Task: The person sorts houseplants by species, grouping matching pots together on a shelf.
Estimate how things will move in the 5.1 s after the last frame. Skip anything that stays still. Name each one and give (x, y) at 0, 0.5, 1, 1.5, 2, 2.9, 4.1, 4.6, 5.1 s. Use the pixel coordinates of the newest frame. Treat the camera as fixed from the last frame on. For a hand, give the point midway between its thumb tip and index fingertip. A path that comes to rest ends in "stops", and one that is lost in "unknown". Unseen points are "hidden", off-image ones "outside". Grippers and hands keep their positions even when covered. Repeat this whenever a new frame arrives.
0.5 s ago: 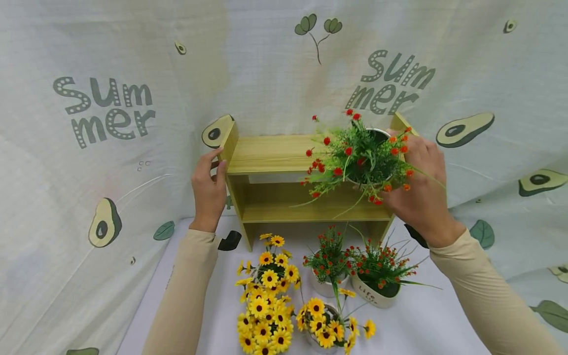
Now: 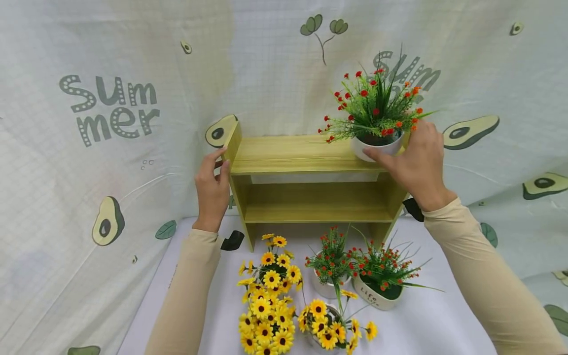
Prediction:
red-flowered plant in cream "Life" pot: (380, 279) (380, 279) (380, 279) (380, 279) (380, 279) (380, 279) (380, 277) (381, 273) (395, 265)
right hand: (388, 136) (394, 131) (402, 134) (436, 182) (459, 239) (413, 291) (388, 288) (392, 287) (405, 277)

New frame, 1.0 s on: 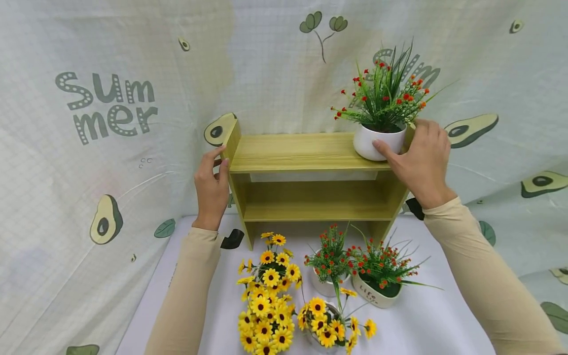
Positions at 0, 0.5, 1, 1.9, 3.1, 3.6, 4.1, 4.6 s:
red-flowered plant in cream "Life" pot: (380, 277) (380, 277) (380, 277) (380, 277) (379, 275) (381, 272) (395, 263) (398, 237)
right hand: (402, 133) (435, 181) (458, 238) (412, 289) (387, 286) (391, 285) (404, 275) (410, 247)

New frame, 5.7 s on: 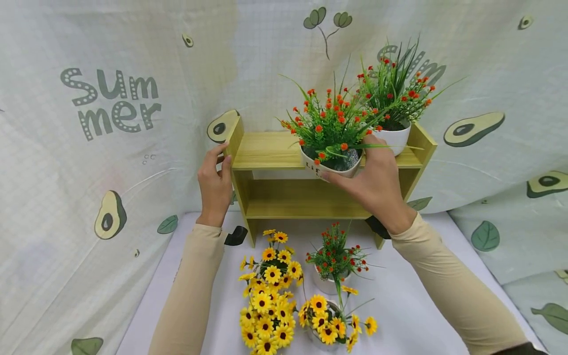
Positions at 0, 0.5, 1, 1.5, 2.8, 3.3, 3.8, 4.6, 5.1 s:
red-flowered plant in cream "Life" pot: (331, 138) (316, 123) stops
yellow daisies in ribbed pot: (328, 322) (328, 322) (328, 322) (328, 322) (328, 322) (326, 322) (327, 322) (341, 313) (352, 307)
right hand: (339, 157) (325, 131) (325, 131) (340, 152) (367, 304) (344, 332) (333, 326) unknown

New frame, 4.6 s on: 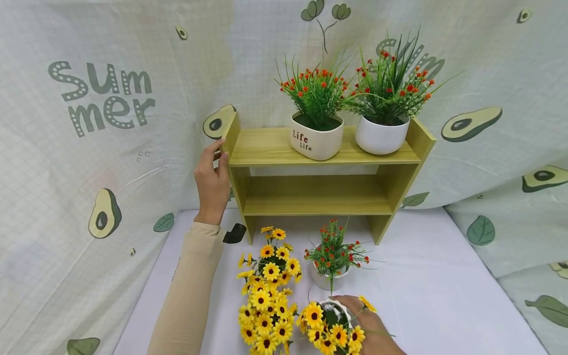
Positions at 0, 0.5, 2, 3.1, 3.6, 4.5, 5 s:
yellow daisies in ribbed pot: (341, 310) (352, 303) (351, 208) (356, 182) (362, 185) stops

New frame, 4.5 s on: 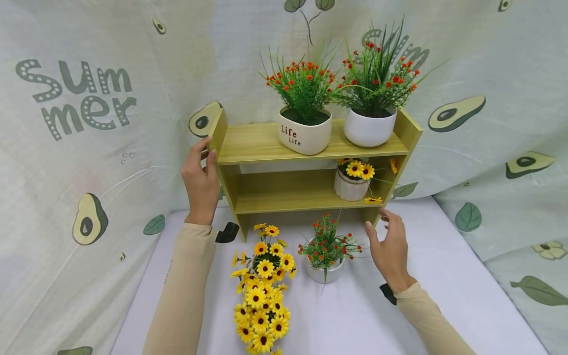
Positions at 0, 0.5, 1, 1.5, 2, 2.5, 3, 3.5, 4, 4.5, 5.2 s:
red-flowered plant in wavy-textured white pot: (325, 252) (325, 252) (325, 253) (325, 253) (325, 254) (332, 253) (327, 249) (304, 233) (280, 204) (262, 167) (234, 119)
right hand: (378, 219) (355, 262) (333, 268) (328, 266) (332, 265) (336, 263) (331, 252) (315, 226) (288, 202) (268, 169) (240, 128)

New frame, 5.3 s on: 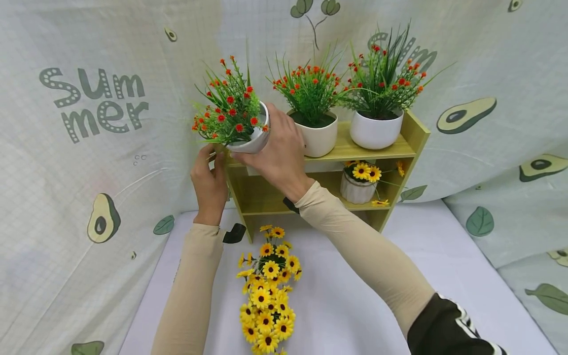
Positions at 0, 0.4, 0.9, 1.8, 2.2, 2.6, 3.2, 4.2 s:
right hand: (245, 127) (241, 119) (245, 124) (290, 191) (311, 261) (302, 301) (266, 322) (271, 325)

